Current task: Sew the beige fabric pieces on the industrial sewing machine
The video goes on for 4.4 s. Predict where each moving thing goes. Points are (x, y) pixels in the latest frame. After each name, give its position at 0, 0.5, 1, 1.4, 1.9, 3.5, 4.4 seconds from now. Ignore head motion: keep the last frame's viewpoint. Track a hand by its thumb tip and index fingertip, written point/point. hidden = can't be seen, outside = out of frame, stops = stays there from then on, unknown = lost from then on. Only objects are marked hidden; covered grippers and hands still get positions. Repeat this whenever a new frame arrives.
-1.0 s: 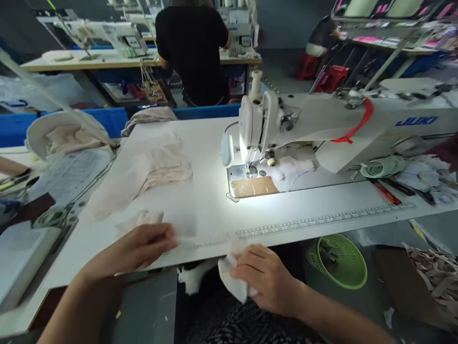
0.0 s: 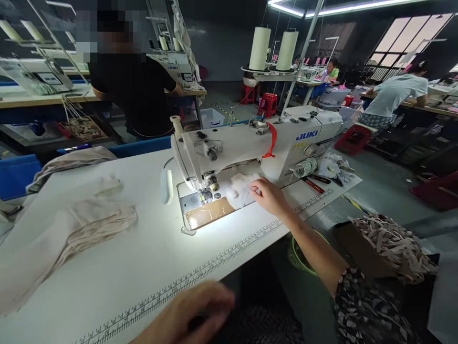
small sheer fabric piece: (247, 186) (243, 195) (244, 196) (243, 196) (214, 213) (200, 209) (209, 205)
sheer beige fabric panel: (61, 229) (61, 229) (61, 229) (56, 245) (65, 254) (146, 235) (149, 252)
left hand: (221, 314)/(228, 305) (244, 193)/(242, 201) (173, 217)/(172, 224) (117, 213)/(113, 216) (134, 218)/(128, 222) unknown
right hand: (251, 191)/(247, 190) (247, 196)/(246, 197) (250, 195)/(247, 198) (249, 193)/(246, 196) (223, 216)/(215, 215) (207, 220)/(207, 217) (219, 200)/(219, 205)

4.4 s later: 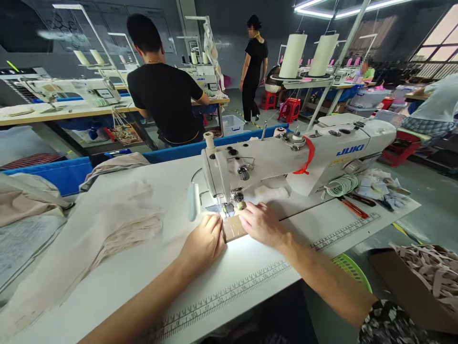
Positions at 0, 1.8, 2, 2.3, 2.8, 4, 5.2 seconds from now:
small sheer fabric piece: (230, 218) (222, 217) (212, 225) (212, 242) (219, 234) (218, 234) (224, 229)
sheer beige fabric panel: (172, 263) (180, 262) (180, 276) (171, 296) (131, 295) (152, 292) (132, 275)
sheer beige fabric panel: (89, 239) (89, 239) (89, 239) (89, 239) (83, 250) (159, 269) (186, 263)
left hand: (222, 231)/(227, 221) (200, 218)/(204, 222) (204, 226)/(203, 237) (186, 238)/(185, 252) (147, 225)/(152, 225) (198, 228)/(192, 240) (217, 224)/(215, 228)

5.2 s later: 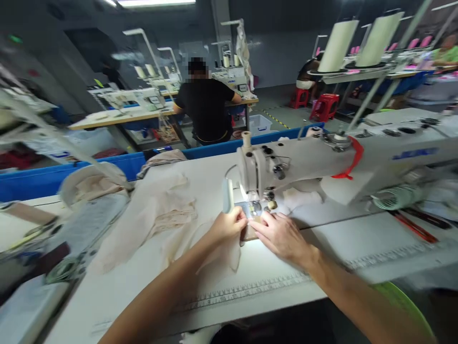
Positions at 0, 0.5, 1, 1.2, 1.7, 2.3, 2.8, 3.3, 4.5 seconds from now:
small sheer fabric piece: (250, 226) (253, 221) (257, 218) (257, 217) (258, 216) (261, 213) (258, 213) (230, 272) hidden
sheer beige fabric panel: (177, 247) (177, 247) (177, 247) (177, 247) (177, 247) (177, 247) (177, 247) (236, 310) hidden
sheer beige fabric panel: (215, 250) (205, 251) (207, 241) (206, 238) (205, 236) (205, 233) (203, 230) (182, 287) hidden
left hand: (243, 220)/(242, 224) (248, 233)/(251, 234) (249, 231)/(253, 222) (251, 226)/(251, 220) (251, 225)/(253, 220) (249, 223)/(252, 220) (241, 214)/(248, 210) (207, 256)/(193, 269) (281, 339)/(290, 333)
right hand: (258, 229)/(250, 225) (257, 227)/(255, 229) (266, 216)/(261, 218) (269, 214)/(265, 217) (270, 215)/(264, 217) (265, 201)/(265, 207) (266, 205)/(267, 215) (237, 324)/(226, 300) (296, 189)/(293, 189)

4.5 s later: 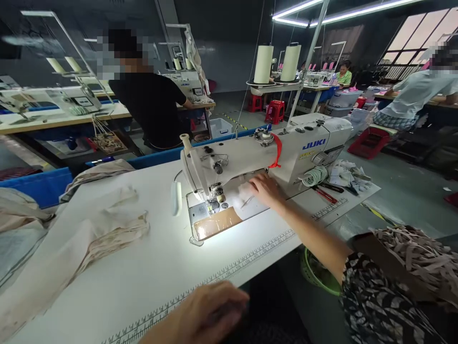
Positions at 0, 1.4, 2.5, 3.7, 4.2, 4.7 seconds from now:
small sheer fabric piece: (247, 191) (250, 195) (213, 223) (205, 226) stops
sheer beige fabric panel: (68, 248) (68, 248) (85, 258) (146, 269) (150, 275) (160, 267)
left hand: (236, 315)/(246, 307) (186, 224)/(187, 231) (157, 224)/(153, 233) (195, 234)/(188, 240) (195, 224)/(188, 235) (207, 220)/(203, 225)
right hand: (250, 183)/(249, 184) (257, 197)/(257, 201) (217, 235)/(212, 230) (213, 227)/(216, 232) (215, 232)/(214, 235) (215, 232)/(212, 232)

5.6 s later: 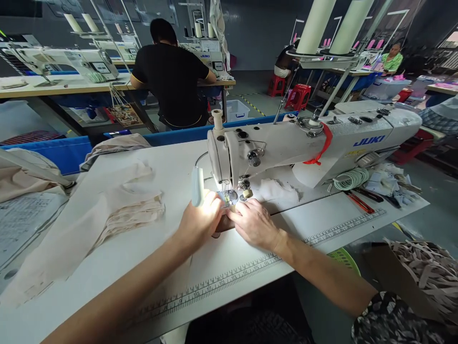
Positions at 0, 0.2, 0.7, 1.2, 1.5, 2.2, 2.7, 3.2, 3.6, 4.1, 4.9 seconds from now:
small sheer fabric piece: (225, 209) (229, 210) (234, 205) (234, 204) (235, 201) (234, 200) (208, 216) (218, 218) (216, 245) (226, 214) (223, 217)
sheer beige fabric panel: (175, 239) (179, 234) (177, 229) (177, 227) (177, 225) (176, 225) (171, 280) (131, 279) (135, 268) stops
sheer beige fabric panel: (82, 227) (82, 227) (82, 227) (82, 227) (82, 227) (82, 227) (82, 227) (82, 227) (87, 222) (95, 215) (89, 225)
left hand: (220, 208)/(222, 214) (224, 225)/(231, 215) (225, 215)/(230, 207) (226, 215)/(231, 207) (224, 216)/(232, 208) (217, 204)/(222, 202) (200, 220)/(196, 229) (157, 234)/(152, 241) (145, 193)/(151, 198) (122, 190)/(127, 190) (129, 187)/(131, 193)
right hand: (236, 218)/(231, 218) (236, 217)/(229, 217) (243, 204)/(232, 207) (240, 197)/(238, 200) (241, 189)/(243, 198) (245, 193)/(248, 203) (206, 219)/(212, 214) (227, 215)/(225, 225) (220, 240)/(224, 244) (237, 213)/(230, 214) (236, 218)/(229, 219)

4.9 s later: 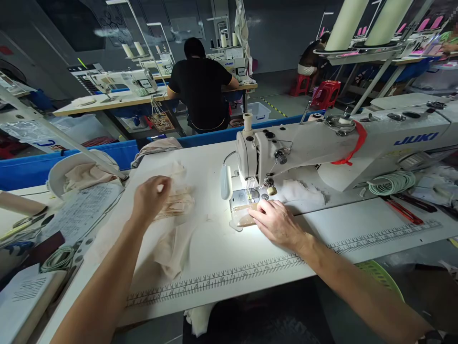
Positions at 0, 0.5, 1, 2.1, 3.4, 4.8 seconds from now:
small sheer fabric piece: (245, 214) (243, 215) (246, 208) (248, 208) (257, 200) (233, 301)
sheer beige fabric panel: (173, 250) (173, 250) (173, 250) (173, 250) (173, 250) (252, 304)
sheer beige fabric panel: (140, 210) (191, 237) (212, 227) (202, 227) (204, 217) (201, 318)
left hand: (167, 182)/(168, 186) (223, 208)/(216, 220) (242, 203)/(239, 208) (243, 221)/(250, 212) (244, 210)/(251, 204) (191, 317)/(185, 330)
right hand: (257, 216)/(250, 217) (250, 218)/(247, 212) (252, 215)/(249, 211) (252, 213)/(249, 209) (262, 189)/(263, 197) (255, 275)/(251, 279)

